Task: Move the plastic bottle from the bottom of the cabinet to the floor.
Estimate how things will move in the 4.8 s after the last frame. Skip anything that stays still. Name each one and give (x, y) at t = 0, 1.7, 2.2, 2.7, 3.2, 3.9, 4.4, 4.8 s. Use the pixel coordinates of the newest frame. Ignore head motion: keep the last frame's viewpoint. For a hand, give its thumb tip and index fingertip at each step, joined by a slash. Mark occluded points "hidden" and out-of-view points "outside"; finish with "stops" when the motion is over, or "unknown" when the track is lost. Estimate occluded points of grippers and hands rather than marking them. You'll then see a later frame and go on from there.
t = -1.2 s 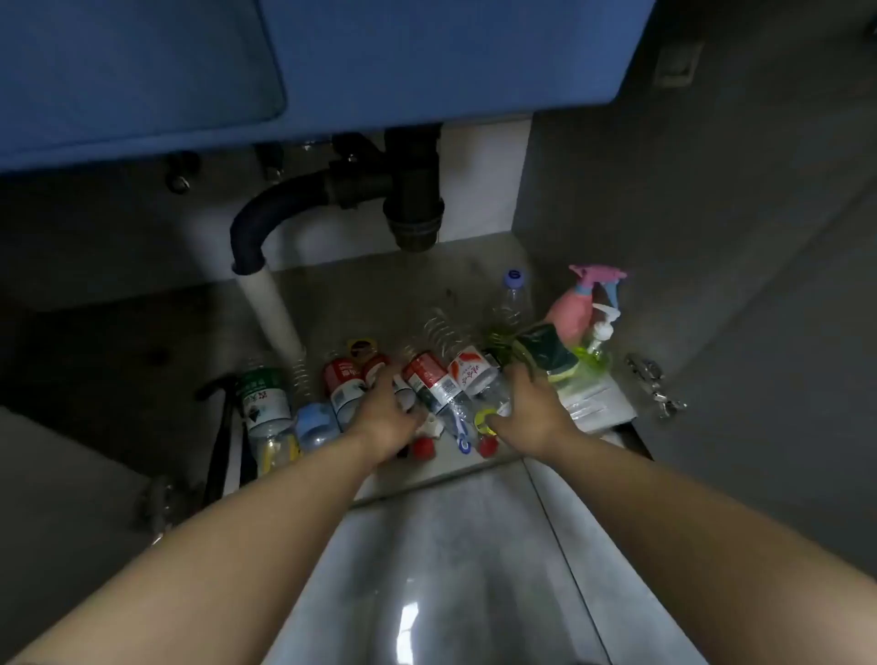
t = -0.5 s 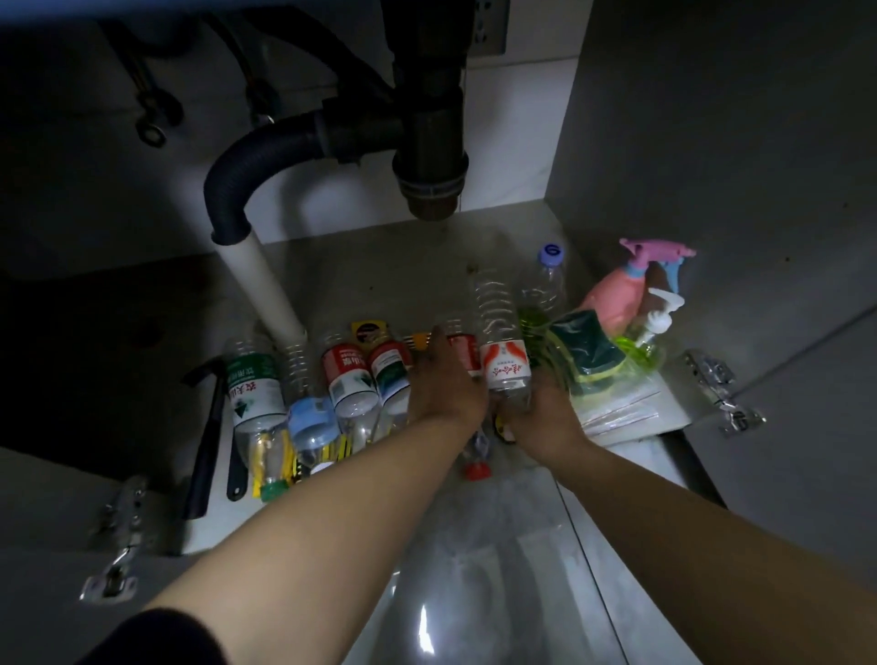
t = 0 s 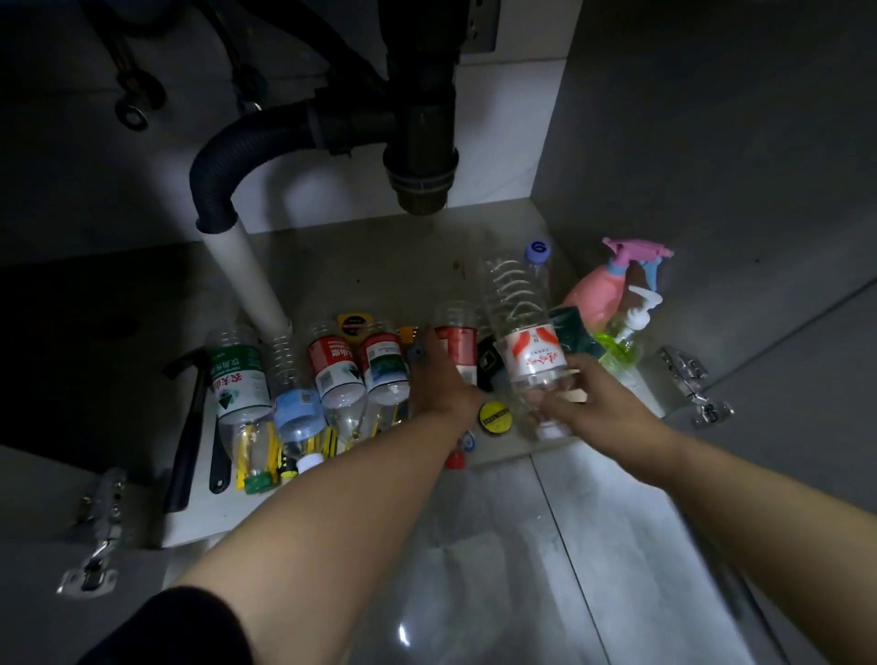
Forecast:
clear bottle with white and orange label: (530, 348) (679, 511) (688, 516) stops
red-label bottle with red cap: (458, 363) (561, 531) (633, 522) (626, 491) hidden hidden (635, 496) (635, 496)
dark-green-label bottle with white cap: hidden (511, 373) (511, 373) (511, 373) (490, 359) (548, 405) (613, 558) (596, 525)
red-label bottle with red cap: (386, 367) (386, 367) (386, 367) (386, 367) (386, 355) (409, 369) (552, 524) (547, 557)
left hand: (487, 385)/(436, 328) (585, 552)/(563, 533) (603, 538)/(580, 529) (471, 446)/(483, 441) (417, 386)/(396, 330) (429, 381)/(387, 340) (529, 526)/(524, 497) (535, 585)/(513, 545)
right hand: (528, 392)/(544, 367) (666, 568)/(665, 572) (618, 572)/(654, 558) (606, 520)/(625, 492) (493, 402)/(510, 356) (538, 444)/(566, 397) (597, 587)/(612, 551) (573, 555)/(606, 513)

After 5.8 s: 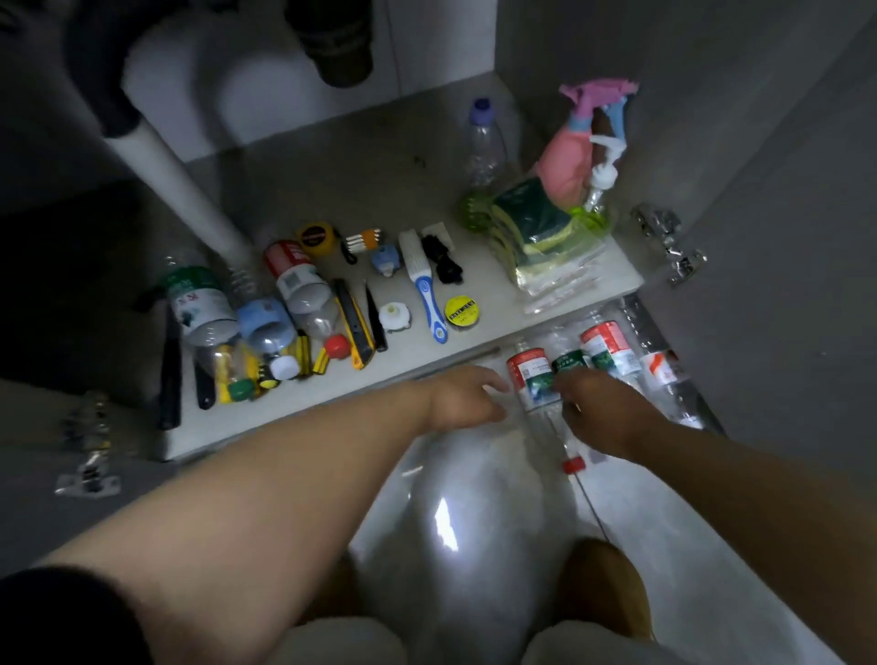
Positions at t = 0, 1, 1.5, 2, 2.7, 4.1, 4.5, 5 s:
red-label bottle with red cap: (302, 284) (298, 273) (429, 263) (513, 407) (548, 410) hidden (614, 448) (614, 448)
blue-label bottle with white cap: (262, 318) (252, 302) (362, 326) (431, 452) (483, 442) (522, 417) stops
green-and-white-label bottle with green cap: (204, 313) (204, 313) (204, 313) (204, 313) (204, 313) (204, 313) (165, 312) (334, 277)
left hand: (505, 407)/(508, 385) (291, 324)/(256, 285) (379, 384)/(360, 283) (438, 514)/(435, 409) (506, 494)/(490, 405) (408, 365)/(422, 344) (234, 333)/(168, 307) (369, 330)/(317, 284)
right hand: (567, 406)/(552, 387) (291, 316)/(324, 280) (425, 319)/(426, 300) (526, 463)/(535, 437) (556, 464)/(572, 417) (544, 389)/(526, 351) (404, 384)/(393, 377) (351, 327)/(365, 324)

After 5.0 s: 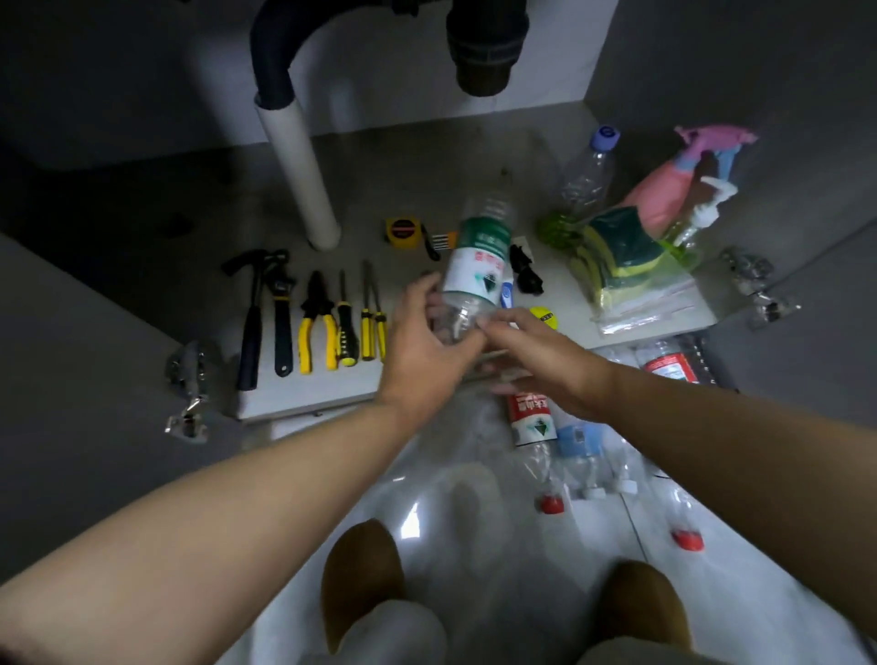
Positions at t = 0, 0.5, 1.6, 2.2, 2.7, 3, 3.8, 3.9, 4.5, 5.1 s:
red-label bottle with red cap: (533, 425) (531, 420) (525, 421) (586, 419) (623, 413) (624, 415) (637, 408) (633, 407) (659, 418) (653, 410)
red-label bottle with red cap: (674, 494) (674, 494) (687, 441) (701, 400) (712, 392) (735, 418) (746, 382) (742, 383) (760, 466) (760, 466)
blue-label bottle with white cap: (580, 436) (580, 436) (580, 436) (589, 429) (598, 424) (600, 435) (615, 419) (612, 417) (622, 405) (615, 395)
green-and-white-label bottle with green cap: (476, 271) (700, 412) (727, 467) (727, 467) (727, 467) (727, 478) (727, 379) (720, 378) (743, 381) (731, 375)
left hand: (485, 327)/(439, 276) (557, 459)/(515, 419) (551, 435)/(537, 427) (616, 431)/(596, 424) (644, 444)/(613, 406) (641, 459)/(615, 433) (664, 451)/(639, 404) (661, 451)/(637, 406) (668, 427)/(649, 424) (657, 418)/(642, 408)
right hand: (475, 321)/(476, 321) (671, 443)/(694, 435) (681, 497)/(706, 472) (689, 460)/(713, 444) (726, 466)/(755, 462) (679, 528)/(689, 497) (677, 419)/(725, 378) (675, 419)/(717, 383) (702, 420)/(741, 403) (715, 417)/(747, 400)

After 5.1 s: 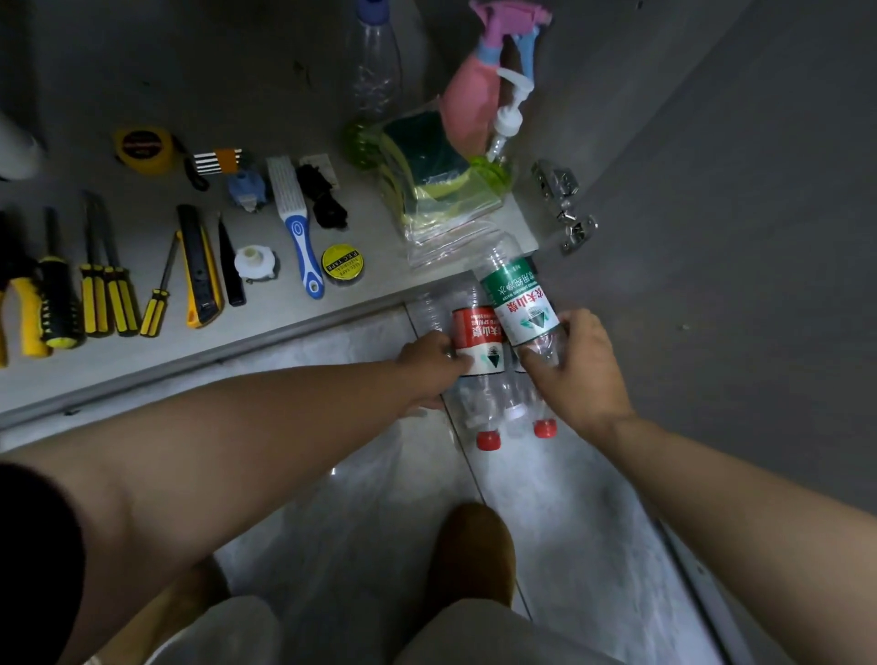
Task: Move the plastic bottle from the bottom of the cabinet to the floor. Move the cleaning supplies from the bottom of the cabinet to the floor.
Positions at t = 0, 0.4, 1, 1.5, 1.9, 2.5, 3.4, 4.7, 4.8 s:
red-label bottle with red cap: (480, 347) (475, 356) (450, 394) stops
blue-label bottle with white cap: (438, 336) (440, 359) (424, 377) (409, 382) stops
green-and-white-label bottle with green cap: (523, 306) (557, 364) (528, 448) (515, 445) (517, 454) stops
clear bag of green and yellow sponges: (434, 178) (434, 178) (434, 178) (434, 178) (434, 178) (427, 179) (406, 358) (344, 366) (344, 363)
left hand: (474, 357)/(464, 347) (473, 384)/(456, 347) (444, 409)/(430, 361) (427, 418)/(395, 339) (358, 396)/(369, 369) (371, 252)/(375, 243) (396, 377)/(369, 349) (332, 349)/(287, 359) (339, 372)/(317, 388)
right hand: (523, 350)/(552, 329) (548, 409)/(572, 374) (522, 494)/(548, 442) (496, 460)/(540, 414) (454, 373)/(470, 334) (434, 173)/(459, 210) (418, 415)/(406, 391) (407, 313)/(398, 304) (432, 268)/(429, 246)

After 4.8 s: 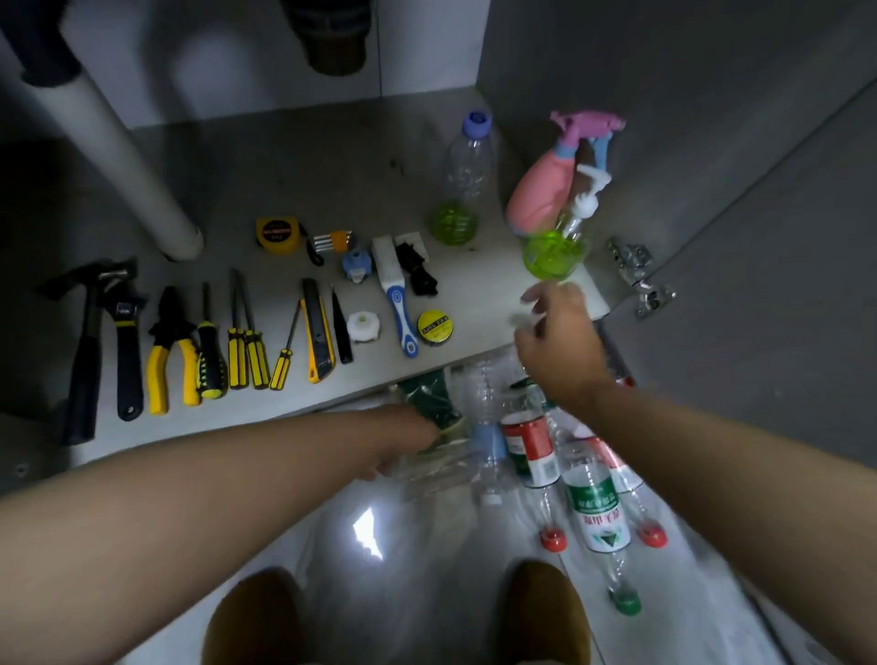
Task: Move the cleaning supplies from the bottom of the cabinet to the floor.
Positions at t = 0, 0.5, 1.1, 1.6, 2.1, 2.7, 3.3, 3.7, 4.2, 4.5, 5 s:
green-and-white-label bottle with green cap: (599, 516) (599, 516) (599, 516) (599, 516) (599, 516) (602, 512) (606, 509) (597, 500) (562, 425) (564, 424) (565, 418)
pump bottle of green soap: (556, 248) (558, 243) (417, 258) (444, 287) (651, 476) (650, 541) (668, 571) (669, 599) (623, 554) (615, 535) (613, 533)
purple-capped bottle of green liquid: (465, 181) (465, 181) (466, 180) (540, 248) (744, 599) (738, 607) (734, 614) (734, 614) (734, 614) (734, 614) (711, 592)
left hand: (435, 423)/(411, 437) (505, 304)/(502, 294) (451, 240)/(395, 207) (496, 298)/(451, 232) (777, 587)/(716, 438) (718, 639)/(705, 505) (601, 559)/(657, 509) (572, 477)/(622, 462) (529, 424)/(589, 386) (521, 438)/(573, 377) (531, 504)/(568, 430)
right hand: (524, 331)/(521, 312) (589, 192)/(591, 171) (455, 119)/(460, 65) (578, 211)/(588, 192) (841, 632)/(858, 611) (723, 630)/(751, 568) (671, 597)/(698, 551) (672, 626)/(693, 565) (617, 566)/(653, 526) (618, 575)/(652, 531) (684, 595)/(719, 595)

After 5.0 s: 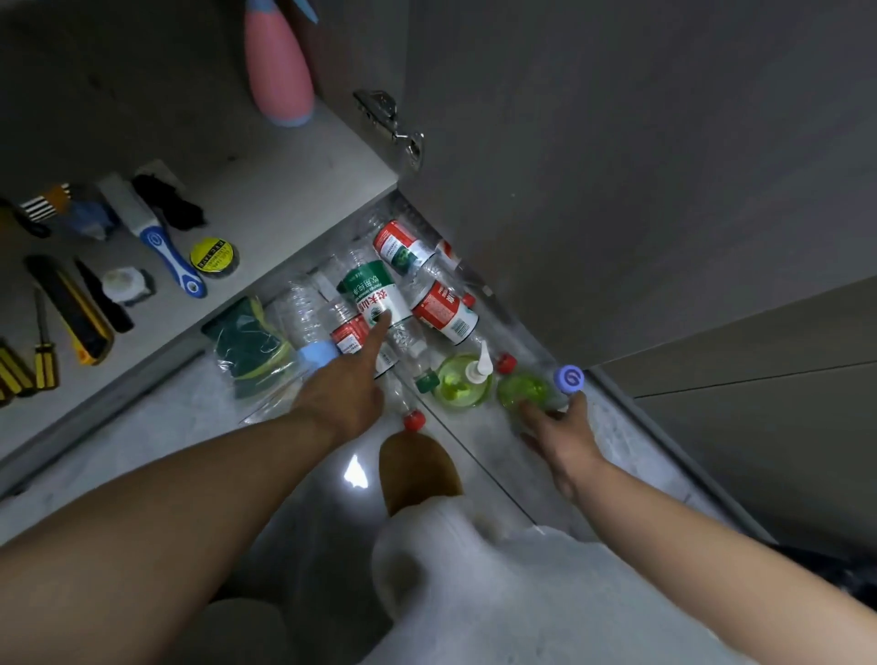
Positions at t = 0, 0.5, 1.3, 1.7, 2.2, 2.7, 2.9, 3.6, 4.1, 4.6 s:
green-and-white-label bottle with green cap: (378, 298) (359, 298) (367, 286) stops
clear bag of green and yellow sponges: (255, 354) (255, 354) (275, 343) (309, 318) (299, 322) (285, 338) stops
purple-capped bottle of green liquid: (540, 388) (516, 358) stops
pink spray bottle: (278, 62) (278, 62) (278, 62) (278, 62) (278, 62) (278, 62) (273, 56) (245, 147) (378, 384) (408, 401)
left hand: (373, 386)/(379, 307) (378, 371)/(366, 299) (287, 376)/(243, 330) (334, 356)/(301, 294) (317, 354)/(246, 303) (185, 263)/(191, 248) (157, 231)/(170, 218) (241, 226)/(170, 112) (398, 441)/(375, 354) (428, 400)/(417, 370)
right hand: (517, 400)/(550, 388) (494, 386)/(523, 381) (384, 416)/(382, 390) (379, 383)/(372, 348) (382, 401)/(368, 389) (310, 220)/(289, 201) (257, 26)/outside (211, 50)/(222, 30) (349, 255)/(365, 269) (409, 276)/(397, 288)

